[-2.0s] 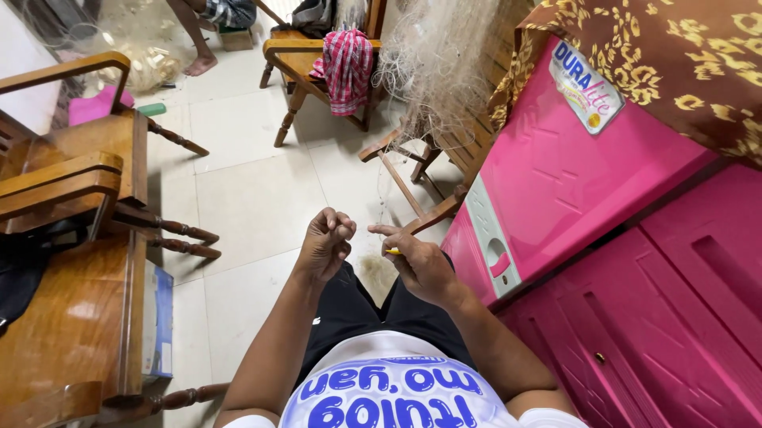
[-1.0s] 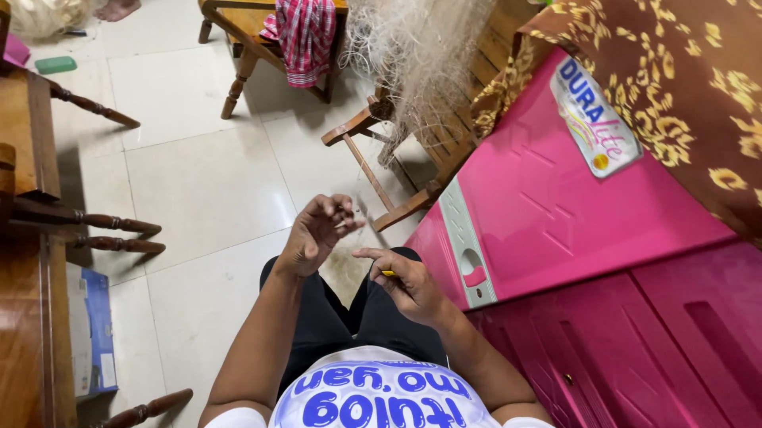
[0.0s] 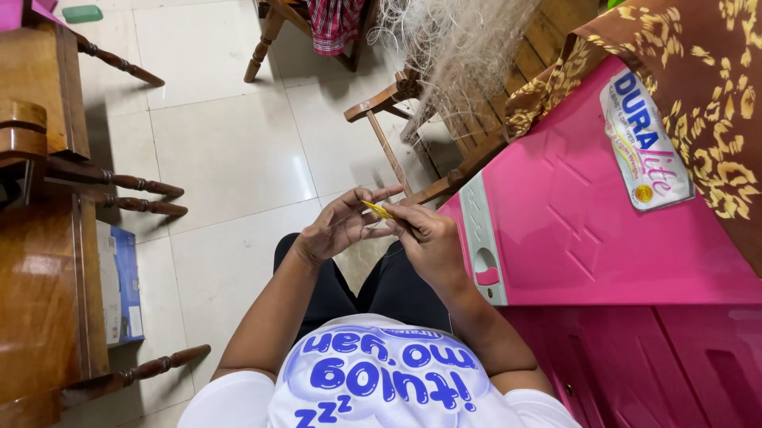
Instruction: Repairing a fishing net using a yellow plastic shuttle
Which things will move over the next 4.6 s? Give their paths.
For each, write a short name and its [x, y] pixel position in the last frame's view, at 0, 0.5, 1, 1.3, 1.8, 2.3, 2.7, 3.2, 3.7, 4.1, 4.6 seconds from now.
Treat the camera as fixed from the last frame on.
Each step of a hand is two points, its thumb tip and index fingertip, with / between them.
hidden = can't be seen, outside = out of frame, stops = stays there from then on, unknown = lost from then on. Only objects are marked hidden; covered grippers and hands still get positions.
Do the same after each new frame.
yellow plastic netting shuttle: [383, 213] [385, 217] [382, 217] [367, 209] [326, 134] [348, 97] [406, 209] [372, 257] [377, 257] [376, 251] [359, 225]
translucent white fishing net: [458, 57] [450, 66] [447, 63] [449, 65] [460, 67] [463, 83] [453, 71] [450, 59] [448, 71] stops
left hand: [300, 235]/[369, 198] [315, 258]/[376, 200] [313, 261]/[374, 200] [324, 254]/[382, 200] [332, 260]/[372, 188] [359, 272]/[354, 236] [339, 264]/[325, 224] [346, 249]/[323, 215] [346, 250]/[325, 212] [346, 252]/[327, 213] [353, 248]/[337, 210]
right hand: [387, 220]/[382, 206] [392, 223]/[383, 210] [390, 226]/[380, 213] [365, 211]/[362, 194] [336, 148]/[336, 143] [352, 108]/[346, 98] [405, 198]/[404, 186] [358, 234]/[350, 226] [363, 240]/[359, 224] [362, 233]/[358, 219] [360, 230]/[360, 212]

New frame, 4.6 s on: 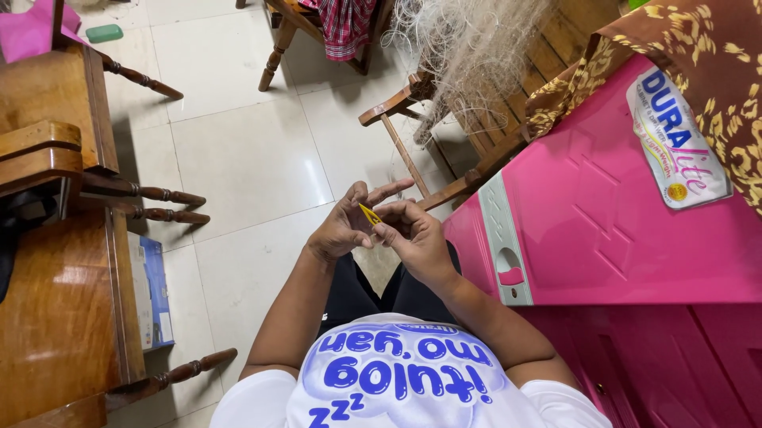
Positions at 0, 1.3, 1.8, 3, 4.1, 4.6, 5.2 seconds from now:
yellow plastic netting shuttle: [375, 220] [401, 231] [358, 259] [432, 214] [442, 219] stops
translucent white fishing net: [467, 57] [467, 59] [468, 67] [481, 76] stops
left hand: [370, 244]/[353, 206] [359, 229]/[354, 191] [359, 227]/[356, 194] [355, 224]/[377, 215] [399, 253]/[397, 235] [400, 237]/[409, 221] [399, 232]/[409, 226]
right hand: [376, 225]/[376, 208] [396, 239]/[387, 218] [349, 261]/[341, 219] [415, 194]/[404, 179] [420, 208]/[406, 183] stops

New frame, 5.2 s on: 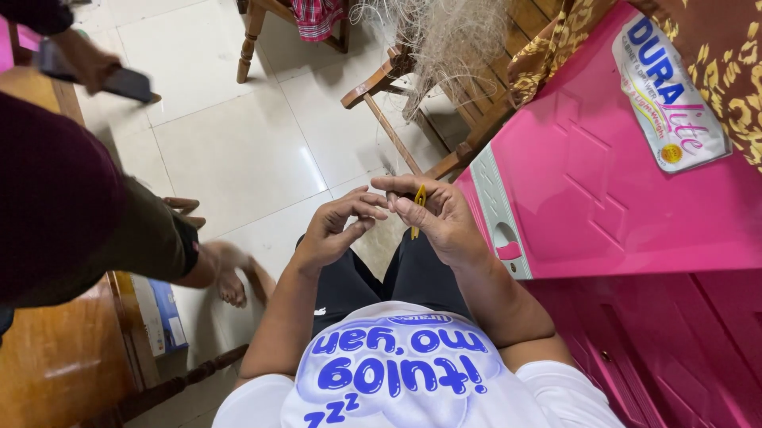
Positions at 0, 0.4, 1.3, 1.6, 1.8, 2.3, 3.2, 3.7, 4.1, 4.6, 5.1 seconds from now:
yellow plastic netting shuttle: [418, 210] [402, 223] [430, 206] [413, 212] [405, 208] [375, 274] [401, 248] [408, 244] [382, 236] [418, 212] [415, 211]
left hand: [378, 223]/[387, 216] [377, 213]/[382, 219] [371, 206]/[390, 225] [374, 207]/[386, 229] [375, 209]/[387, 229] [372, 198]/[390, 215] [370, 192]/[385, 207] [368, 197]/[378, 195] [376, 206]/[375, 210] [370, 202]/[370, 210] [370, 203]/[369, 208]
right hand: [392, 199]/[375, 175] [391, 227]/[349, 214] [398, 204]/[395, 189] [385, 221]/[382, 205] [380, 230]/[378, 224] [370, 310]/[359, 312] [391, 244]/[381, 231] [374, 239]/[367, 232] [382, 235]/[364, 219] [395, 206]/[388, 201] [393, 206]/[389, 200]

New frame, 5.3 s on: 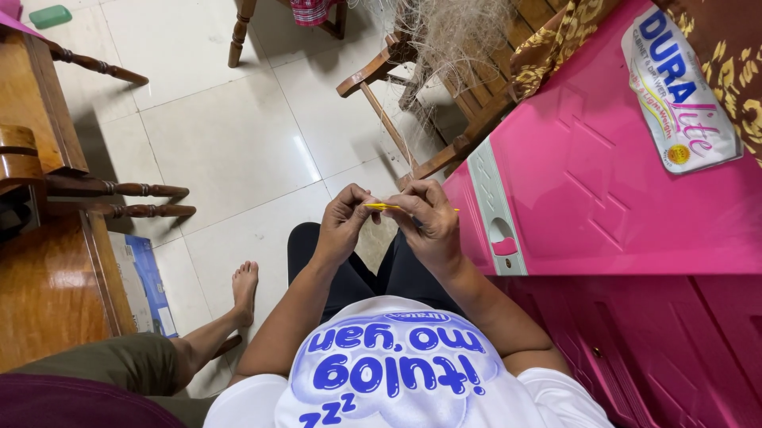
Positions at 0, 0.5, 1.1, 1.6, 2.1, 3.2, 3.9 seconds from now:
yellow plastic netting shuttle: [407, 208] [421, 220] [504, 215] [543, 216] [484, 201] [509, 132] [436, 182]
translucent white fishing net: [448, 40] [448, 40] [443, 39] [452, 44] [459, 53] [469, 63] [467, 64]
left hand: [374, 200]/[375, 206] [382, 203]/[382, 207] [392, 205]/[388, 203] [417, 222]/[411, 221] [422, 214]/[419, 215] [455, 216]/[452, 216] [424, 208]/[429, 209]
right hand: [388, 206]/[387, 198] [425, 229]/[429, 228] [530, 223]/[541, 221] [543, 222]/[547, 212] [481, 202]/[472, 187] [456, 173]/[468, 174] [397, 185]/[408, 191]

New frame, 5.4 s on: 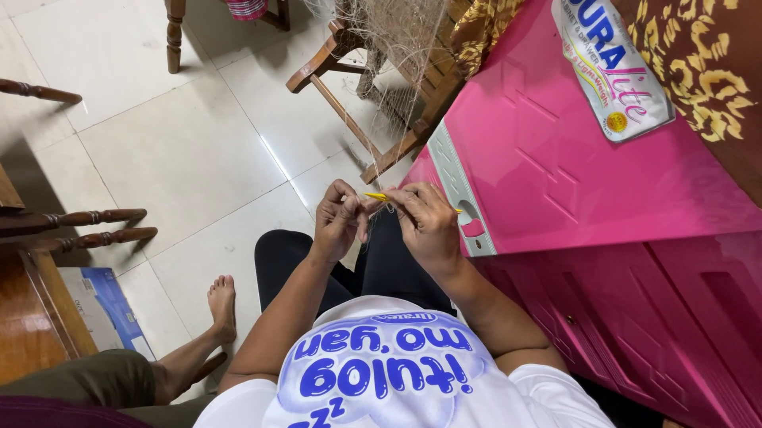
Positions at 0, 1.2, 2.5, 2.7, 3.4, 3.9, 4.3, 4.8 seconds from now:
yellow plastic netting shuttle: [402, 201] [408, 210] [345, 265] [346, 267] [370, 265] [362, 269] [362, 270] [374, 269]
left hand: [354, 198]/[356, 203] [357, 190]/[356, 198] [373, 203]/[359, 190] [370, 205]/[358, 191] [377, 206]/[377, 204] [386, 210]/[381, 198] [382, 215]/[367, 199] [366, 219]/[353, 198]
right hand: [393, 196]/[384, 193] [413, 215]/[403, 206] [320, 277]/[299, 250] [321, 281]/[301, 258] [344, 277]/[323, 257] [337, 288]/[316, 271] [337, 291]/[313, 270] [370, 276]/[357, 260]

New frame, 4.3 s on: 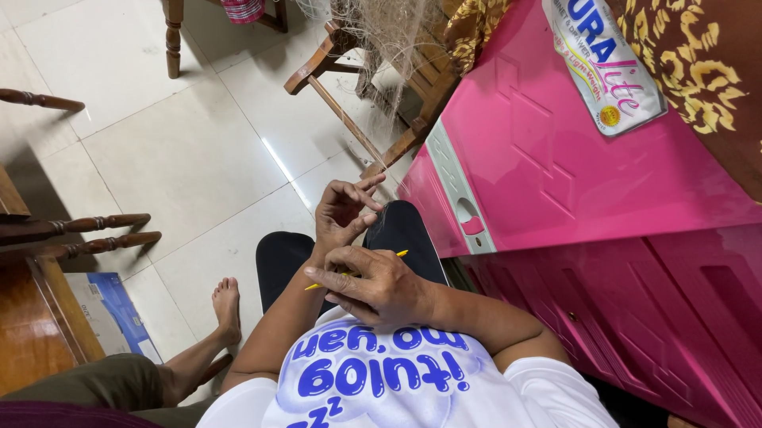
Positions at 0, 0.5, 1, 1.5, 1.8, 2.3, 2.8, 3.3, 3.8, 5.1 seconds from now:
yellow plastic netting shuttle: [356, 270] [368, 270] [383, 227] [397, 208] [392, 204] [396, 208] [398, 210] [391, 214] [346, 253] [381, 252]
left hand: [378, 214]/[362, 199] [361, 219]/[348, 198] [361, 194]/[352, 195] [351, 190]/[353, 193] [351, 190]/[354, 192] [366, 203]/[364, 187] [363, 194]/[362, 194] [366, 200]/[368, 196] [354, 197]/[365, 194] [369, 205]/[343, 177]
right hand: [331, 292]/[306, 271] [364, 276]/[351, 260] [389, 229]/[372, 214] [380, 201]/[376, 195] [379, 199]/[377, 191] [384, 202]/[387, 197] [382, 203]/[386, 196] [379, 209]/[384, 201] [329, 287]/[318, 289] [365, 263]/[357, 257]

